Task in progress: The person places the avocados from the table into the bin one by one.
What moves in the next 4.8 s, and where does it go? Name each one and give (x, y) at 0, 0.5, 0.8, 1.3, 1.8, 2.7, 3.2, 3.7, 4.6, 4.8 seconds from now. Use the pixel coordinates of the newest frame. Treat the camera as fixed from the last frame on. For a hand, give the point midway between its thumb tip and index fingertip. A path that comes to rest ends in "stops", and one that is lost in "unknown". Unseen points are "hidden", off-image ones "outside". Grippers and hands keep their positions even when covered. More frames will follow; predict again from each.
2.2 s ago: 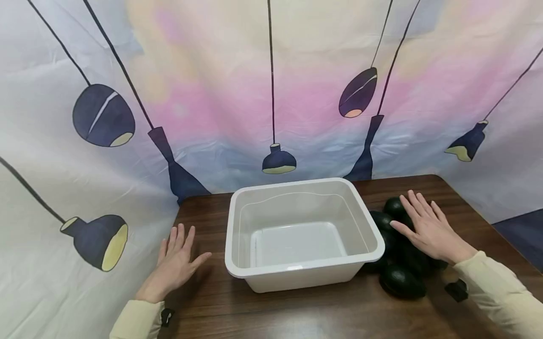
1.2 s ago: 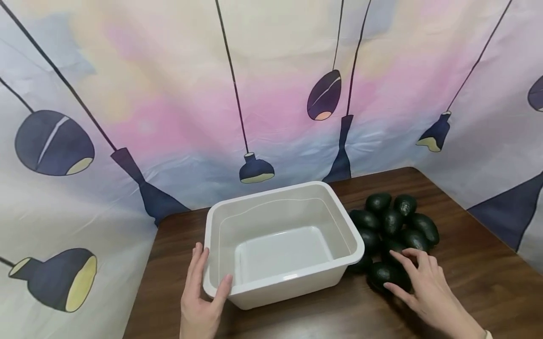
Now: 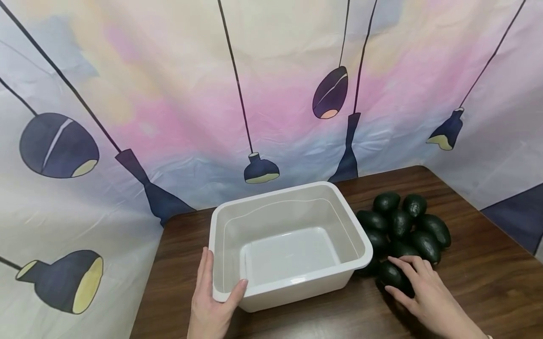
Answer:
dark green avocado: (395, 278) (403, 250) (398, 226) (371, 218) (351, 222) (341, 229) (335, 235) (285, 241) stops
right hand: (382, 275) (389, 246) (389, 224) (361, 218) (341, 222) (327, 229) (321, 235) (320, 234) (385, 208) (404, 214)

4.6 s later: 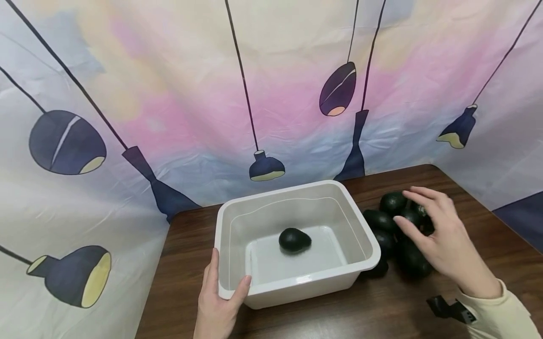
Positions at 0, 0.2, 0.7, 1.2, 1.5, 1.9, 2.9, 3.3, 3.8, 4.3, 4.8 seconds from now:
dark green avocado: (435, 247) (435, 247) (435, 247) (434, 249) (432, 248) (433, 247) (433, 245) (434, 244) (435, 244) (435, 239) (416, 229)
right hand: (393, 209) (413, 214) (421, 235) (419, 242) (419, 243) (422, 240) (425, 237) (426, 237) (429, 238) (427, 232) (414, 224)

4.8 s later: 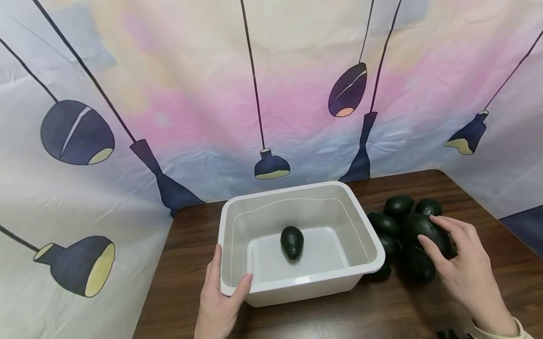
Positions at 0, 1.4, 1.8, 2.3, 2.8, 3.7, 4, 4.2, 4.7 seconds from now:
dark green avocado: (426, 234) (363, 230) (347, 234) (327, 264) stops
right hand: (421, 228) (359, 230) (345, 234) (345, 236) (376, 232) (397, 249) (394, 253) (397, 255) (402, 255)

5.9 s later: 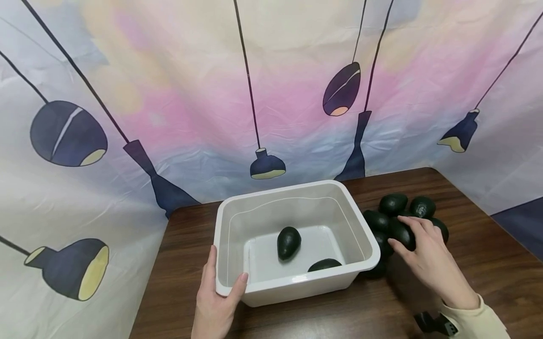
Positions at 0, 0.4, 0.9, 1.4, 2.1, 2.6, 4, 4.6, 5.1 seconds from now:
dark green avocado: (403, 234) (395, 225) (385, 215) (378, 214) (355, 219) (346, 224) (324, 244) stops
right hand: (389, 229) (381, 220) (372, 215) (365, 216) (343, 221) (334, 227) (409, 208) (438, 212) (427, 221)

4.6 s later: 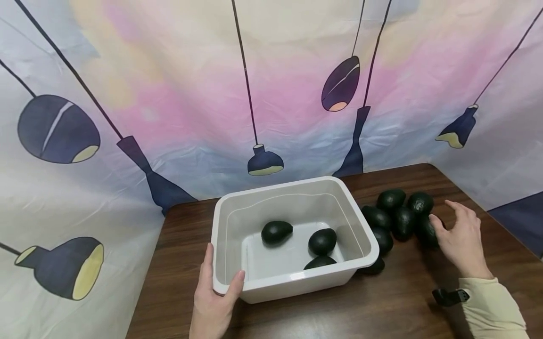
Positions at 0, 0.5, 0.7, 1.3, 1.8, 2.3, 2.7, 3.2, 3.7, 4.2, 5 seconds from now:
dark green avocado: (428, 232) (428, 226) (427, 227) (429, 228) (434, 231) (445, 224) (443, 220) (437, 213) (419, 212) (386, 215) (356, 223)
right hand: (436, 208) (425, 217) (422, 221) (424, 224) (429, 226) (437, 218) (435, 214) (430, 209) (409, 208) (375, 217) (346, 224)

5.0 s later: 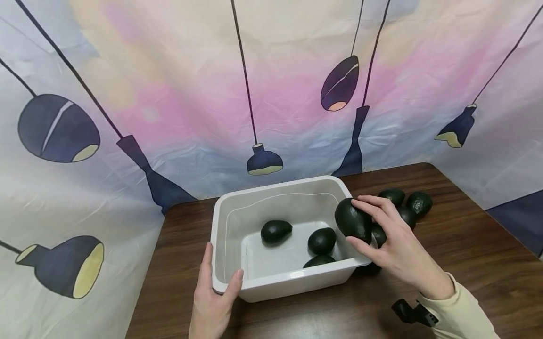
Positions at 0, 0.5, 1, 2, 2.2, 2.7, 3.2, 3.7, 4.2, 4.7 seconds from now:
dark green avocado: (354, 221) (322, 249) stops
dark green avocado: (406, 218) (406, 218) (406, 218) (402, 218) (401, 217) (404, 221) (405, 225) (413, 225) (421, 213) (402, 203)
right hand: (344, 223) (344, 222) (383, 202) (393, 207) (392, 208) (396, 215) (397, 220) (403, 220) (410, 207) (393, 198)

